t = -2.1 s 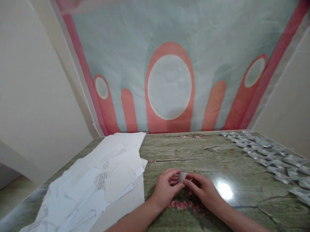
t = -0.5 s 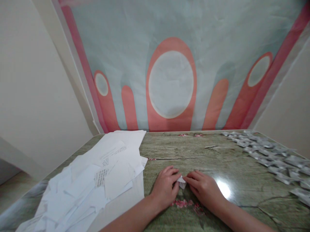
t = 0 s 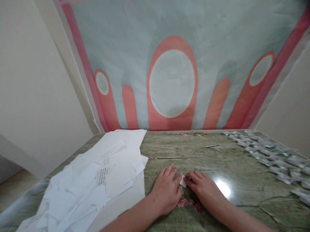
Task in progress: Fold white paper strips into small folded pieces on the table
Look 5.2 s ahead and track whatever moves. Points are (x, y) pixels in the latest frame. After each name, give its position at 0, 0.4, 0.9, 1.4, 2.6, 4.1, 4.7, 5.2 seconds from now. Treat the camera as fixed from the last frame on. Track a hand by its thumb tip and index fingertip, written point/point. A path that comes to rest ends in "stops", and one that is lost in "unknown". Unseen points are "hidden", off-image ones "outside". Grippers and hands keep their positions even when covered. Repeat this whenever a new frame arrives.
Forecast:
left hand: (183, 188)/(184, 175) (180, 186)/(182, 178) (180, 187)/(182, 178) (179, 186)/(181, 178) (181, 182)/(181, 182) (179, 178)/(177, 179) (177, 178)/(177, 178) (178, 179)/(180, 173)
right hand: (190, 185)/(184, 181) (189, 184)/(185, 182) (190, 184)/(185, 183) (190, 184)/(181, 178) (187, 179)/(184, 181) (186, 177)/(188, 182) stops

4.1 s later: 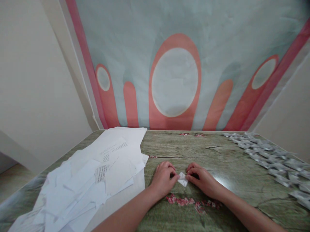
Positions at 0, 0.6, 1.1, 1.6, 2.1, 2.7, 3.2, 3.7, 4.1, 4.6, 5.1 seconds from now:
left hand: (179, 177)/(177, 178) (178, 177)/(177, 177) (179, 178)/(181, 172) (180, 179)/(184, 176) (183, 186)/(184, 177) (183, 186)/(184, 177) (182, 185)/(183, 177) (182, 187)/(184, 176) (179, 188)/(179, 179) (180, 187)/(178, 180) (181, 185)/(179, 181)
right hand: (186, 176)/(189, 181) (186, 176)/(189, 179) (187, 176)/(188, 177) (186, 176)/(187, 177) (189, 175)/(188, 176) (195, 185)/(184, 181) (197, 185)/(185, 181) (192, 184)/(183, 178) (192, 183)/(184, 178) (195, 183)/(184, 178) (191, 183)/(181, 177)

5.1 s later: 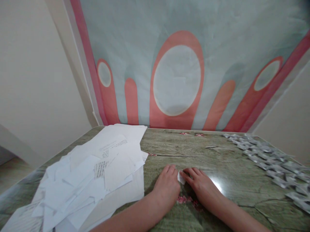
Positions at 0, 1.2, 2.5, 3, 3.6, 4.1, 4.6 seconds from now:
left hand: (179, 183)/(178, 179) (173, 176)/(181, 173) (181, 179)/(181, 178) (179, 181)/(180, 182) (179, 177)/(178, 179) stops
right hand: (190, 181)/(180, 175) (189, 183)/(185, 180) (188, 178)/(186, 178) (185, 181)/(184, 183) (186, 176)/(187, 180) stops

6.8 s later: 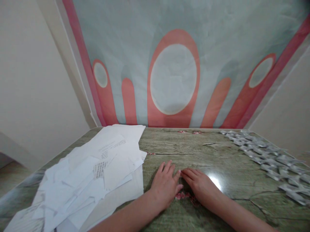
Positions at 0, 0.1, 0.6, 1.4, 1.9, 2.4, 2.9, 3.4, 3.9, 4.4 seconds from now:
left hand: (184, 186)/(181, 171) (184, 188)/(181, 171) (185, 188)/(182, 171) (173, 176)/(182, 171) (175, 190)/(180, 175) (169, 190)/(177, 177) (179, 179)/(182, 173) (180, 177)/(181, 174) (182, 176)/(181, 175) (184, 179)/(184, 178)

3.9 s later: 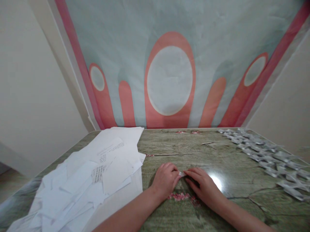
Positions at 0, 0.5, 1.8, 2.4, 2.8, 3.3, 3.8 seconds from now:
left hand: (182, 177)/(180, 176) (183, 180)/(184, 179) (182, 178)/(187, 174) (182, 179)/(187, 175) (181, 179)/(187, 175) (180, 181)/(180, 182) (182, 184)/(182, 184)
right hand: (189, 179)/(183, 174) (187, 176)/(181, 174) (185, 178)/(183, 176) (186, 179)/(182, 177) (189, 179)/(183, 178) (189, 184)/(182, 179) (189, 187)/(183, 182)

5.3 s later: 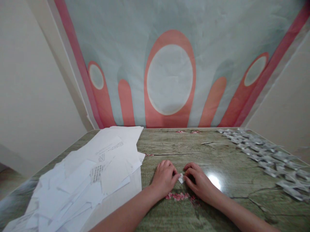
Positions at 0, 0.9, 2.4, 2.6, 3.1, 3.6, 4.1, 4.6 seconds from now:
left hand: (180, 176)/(176, 175) (178, 174)/(177, 173) (180, 182)/(183, 177) (181, 187)/(183, 178) (181, 188)/(182, 180) (179, 180)/(182, 176) (181, 181)/(181, 180) (182, 181)/(183, 179)
right hand: (186, 177)/(186, 180) (187, 180)/(181, 180) (191, 184)/(181, 180) (189, 184)/(181, 180) (190, 184)/(181, 181) (190, 183)/(181, 180) (186, 182)/(182, 178) (187, 180)/(185, 182)

